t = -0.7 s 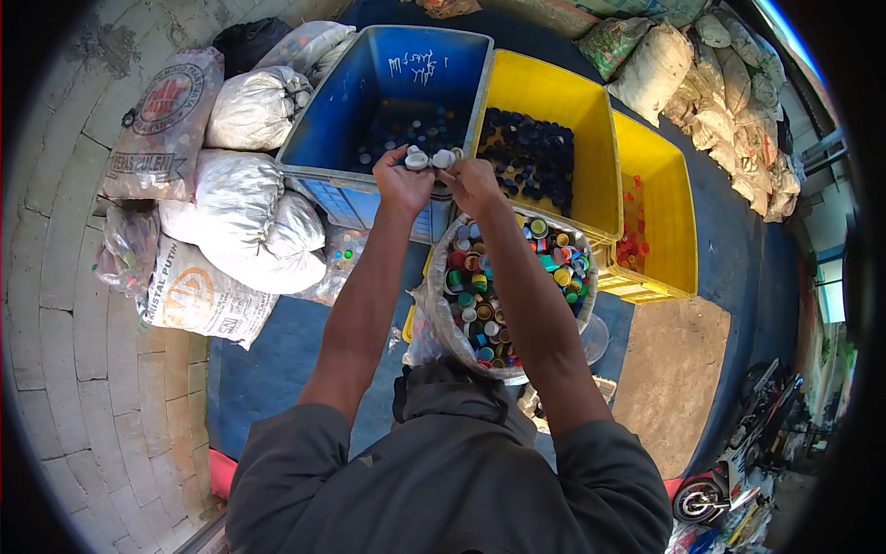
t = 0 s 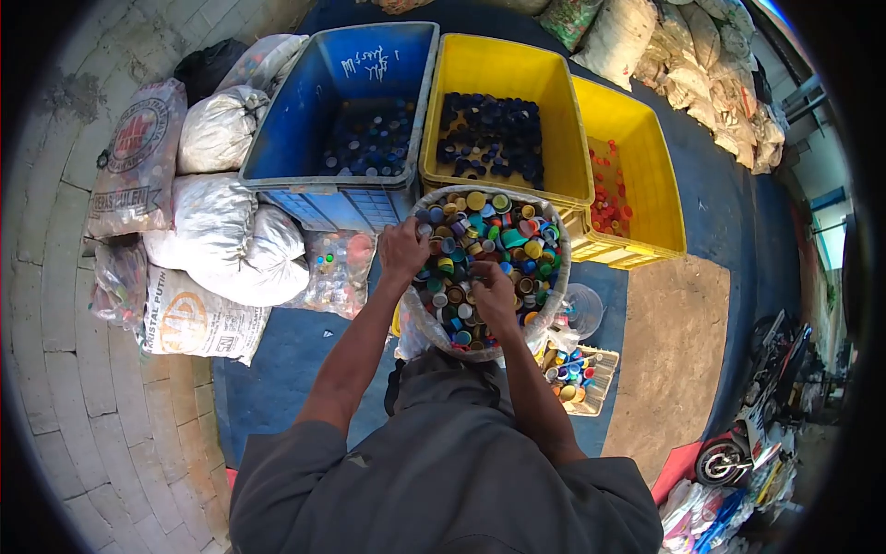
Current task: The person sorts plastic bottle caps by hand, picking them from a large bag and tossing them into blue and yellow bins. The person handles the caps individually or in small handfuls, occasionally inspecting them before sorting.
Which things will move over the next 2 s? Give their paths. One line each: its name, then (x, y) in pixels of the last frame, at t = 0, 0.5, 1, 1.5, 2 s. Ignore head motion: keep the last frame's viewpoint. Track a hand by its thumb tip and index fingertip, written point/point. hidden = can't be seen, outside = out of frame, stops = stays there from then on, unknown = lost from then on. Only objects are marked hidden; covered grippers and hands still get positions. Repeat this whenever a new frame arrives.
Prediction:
left hand: (425, 237)/(415, 226) (436, 235)/(419, 217) (489, 272)/(489, 270) (442, 254)/(446, 265) (434, 302)/(422, 290)
right hand: (478, 281)/(475, 266) (478, 311)/(474, 296) (483, 295)/(495, 262) (500, 277)/(517, 246) (470, 319)/(462, 300)

